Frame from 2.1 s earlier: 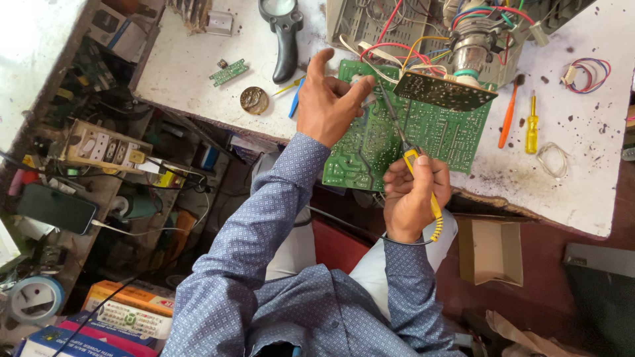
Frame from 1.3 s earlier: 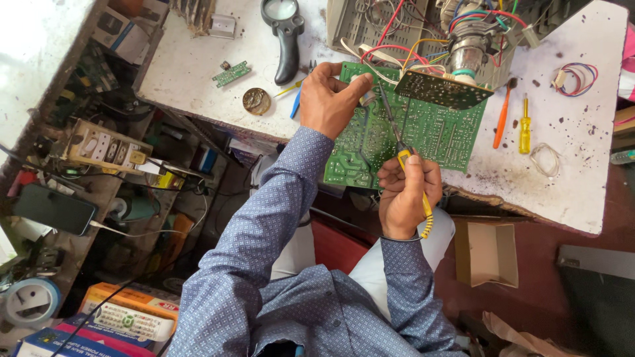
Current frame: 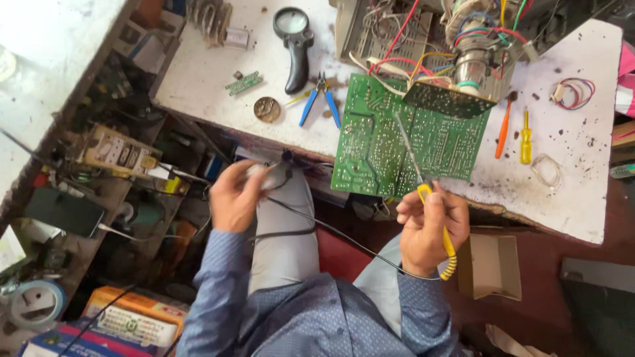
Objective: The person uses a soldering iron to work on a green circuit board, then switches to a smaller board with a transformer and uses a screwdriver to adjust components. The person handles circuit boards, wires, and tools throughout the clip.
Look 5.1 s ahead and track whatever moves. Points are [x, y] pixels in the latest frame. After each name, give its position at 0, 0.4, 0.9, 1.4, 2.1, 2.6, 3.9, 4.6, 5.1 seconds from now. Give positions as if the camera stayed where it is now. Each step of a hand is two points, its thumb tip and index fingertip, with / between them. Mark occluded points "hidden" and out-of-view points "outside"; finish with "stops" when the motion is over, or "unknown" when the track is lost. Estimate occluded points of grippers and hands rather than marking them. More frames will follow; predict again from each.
yellow-handled soldering iron: [425, 190] [423, 177] [412, 163] [409, 161] [397, 164] [411, 174] [397, 162] [394, 158] [387, 158]
small coil of solder wire: [258, 176] [365, 102] [369, 103] [369, 102] [368, 105] [365, 109] [353, 102] stops
left hand: [257, 176]/[255, 168] [374, 94]/[366, 92] [377, 90]/[365, 90] [376, 89]/[355, 74] [372, 87]/[345, 76] [370, 97]/[336, 70] [354, 83]/[345, 78] stops
right hand: [438, 195]/[435, 187] [436, 182]/[434, 176] [425, 168]/[421, 162] [422, 167]/[416, 163] [406, 169]/[401, 167] [419, 179]/[418, 173] [411, 167]/[407, 158] [407, 162]/[403, 156] [398, 163]/[391, 160]

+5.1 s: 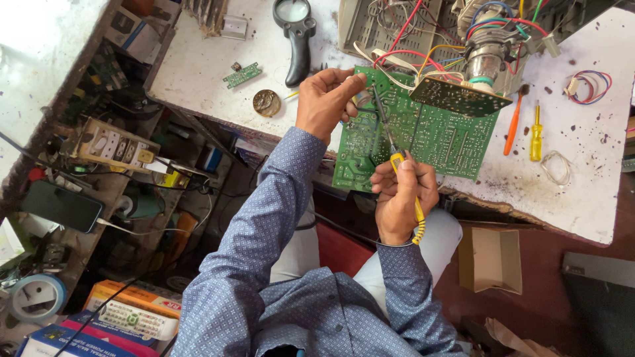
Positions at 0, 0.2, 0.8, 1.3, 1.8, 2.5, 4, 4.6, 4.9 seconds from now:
yellow-handled soldering iron: [397, 159] [396, 159] [396, 160] [394, 160] [394, 161] [419, 198] [405, 154] [402, 155] [400, 156]
left hand: [361, 77]/[358, 75] [361, 78]/[359, 75] [361, 77]/[359, 76] [361, 77]/[359, 77] [361, 77]/[359, 77] [204, 266]/[196, 261] [365, 78]/[358, 78] stops
right hand: [408, 164]/[401, 160] [410, 164]/[402, 160] [408, 163]/[401, 161] [407, 164]/[400, 161] [405, 165]/[398, 163] [431, 203]/[428, 196] [419, 158]/[415, 152] [416, 158]/[408, 159] [412, 160]/[405, 161]

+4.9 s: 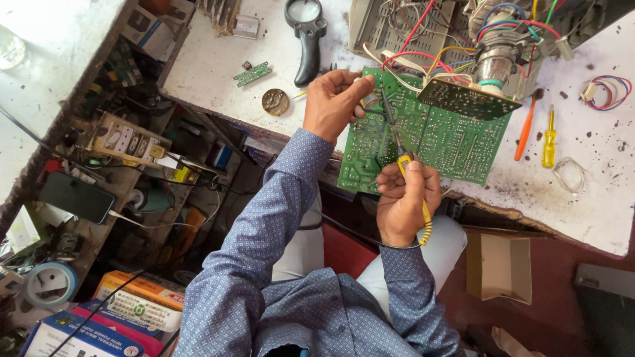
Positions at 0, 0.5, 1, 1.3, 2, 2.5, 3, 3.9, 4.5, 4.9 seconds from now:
yellow-handled soldering iron: [404, 161] [405, 160] [406, 161] [404, 161] [401, 165] [422, 203] [429, 177] [409, 162] [406, 164] [405, 164]
small coil of solder wire: [366, 100] [367, 100] [368, 99] [368, 99] [365, 101] [196, 287] [358, 112] [365, 105] stops
left hand: [370, 79]/[366, 79] [369, 78]/[366, 78] [369, 77]/[366, 78] [371, 77]/[367, 81] [367, 81]/[364, 82] [200, 252]/[186, 251] [359, 102]/[356, 96] [372, 86]/[363, 85] [368, 84]/[365, 84] [368, 83]/[366, 86]
right hand: [416, 165]/[410, 166] [417, 165]/[412, 165] [419, 166]/[412, 163] [417, 166]/[410, 167] [413, 168]/[407, 166] [433, 203]/[433, 198] [442, 184]/[438, 178] [423, 167]/[419, 162] [420, 167]/[413, 166] [417, 168]/[411, 168]

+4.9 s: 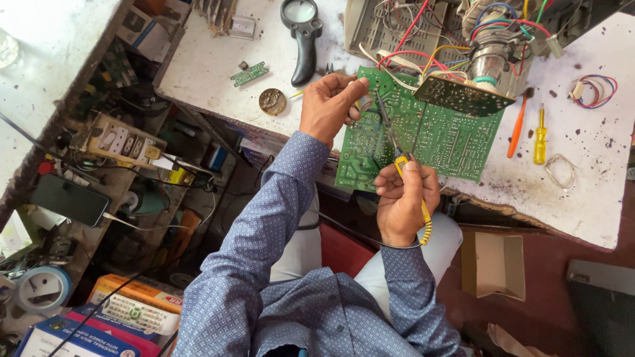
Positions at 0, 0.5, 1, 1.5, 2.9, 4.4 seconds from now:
yellow-handled soldering iron: [401, 162] [401, 165] [455, 182] [431, 188] [403, 160] [391, 167]
small coil of solder wire: [362, 103] [364, 104] [199, 193] [292, 147] [359, 101] [360, 102]
left hand: [364, 82]/[362, 85] [364, 84]/[362, 87] [244, 163]/[246, 153] [288, 140]/[291, 131] [362, 85]/[353, 84] [360, 82]/[361, 88]
right hand: [413, 166]/[407, 165] [413, 168]/[408, 167] [467, 190]/[461, 183] [445, 194]/[440, 188] [417, 164]/[411, 162] [402, 169]/[396, 172]

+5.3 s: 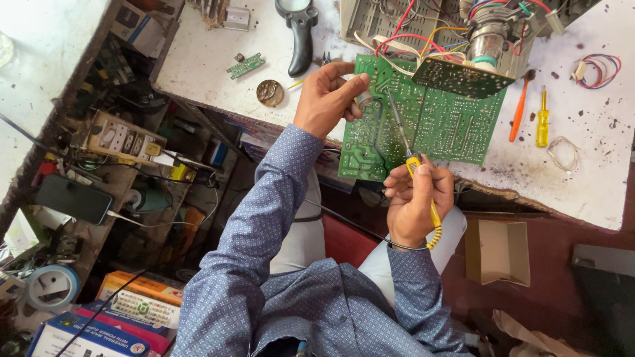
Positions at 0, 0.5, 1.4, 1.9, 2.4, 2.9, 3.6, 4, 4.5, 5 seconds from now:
yellow-handled soldering iron: [413, 164] [409, 157] [402, 152] [402, 154] [402, 155] [404, 160] [428, 174] [426, 165] [407, 148] [406, 148]
small coil of solder wire: [362, 98] [361, 95] [359, 92] [360, 91] [360, 91] [347, 93] [288, 134] [361, 91] stops
left hand: [364, 79]/[357, 68] [363, 74]/[357, 68] [362, 71]/[356, 74] [361, 70]/[358, 75] [362, 71]/[359, 76] [342, 79]/[338, 72] [280, 126]/[286, 122] [364, 74]/[361, 73] stops
right hand: [426, 169]/[422, 163] [422, 161]/[417, 155] [416, 155]/[409, 155] [414, 156]/[408, 159] [414, 157]/[407, 159] [418, 167]/[415, 162] [441, 181]/[438, 173] [438, 170]/[435, 165] [421, 153]/[418, 146] [422, 152]/[416, 149]

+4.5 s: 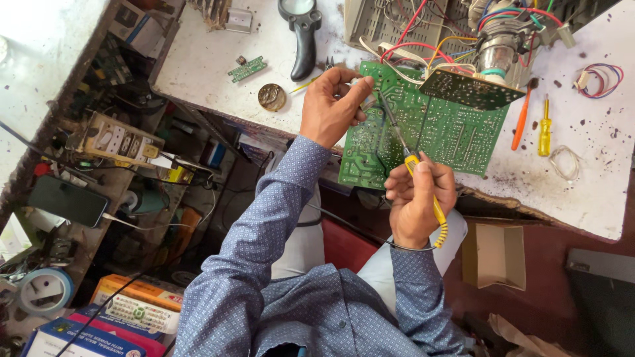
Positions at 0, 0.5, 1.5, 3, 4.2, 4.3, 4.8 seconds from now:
yellow-handled soldering iron: [412, 161] [411, 160] [409, 161] [407, 161] [434, 186] [424, 191] [353, 156]
small coil of solder wire: [365, 100] [365, 101] [364, 98] [363, 97] [226, 235] [217, 243] [260, 99]
left hand: [370, 81]/[363, 81] [371, 81]/[364, 82] [365, 77]/[363, 78] [364, 75]/[363, 80] [225, 202]/[222, 202] [212, 215]/[208, 220] [254, 81]/[252, 85]
right hand: [426, 166]/[422, 159] [427, 166]/[420, 162] [421, 163]/[415, 166] [420, 164]/[414, 163] [446, 194]/[443, 187] [437, 192]/[436, 187] [364, 159]/[362, 151]

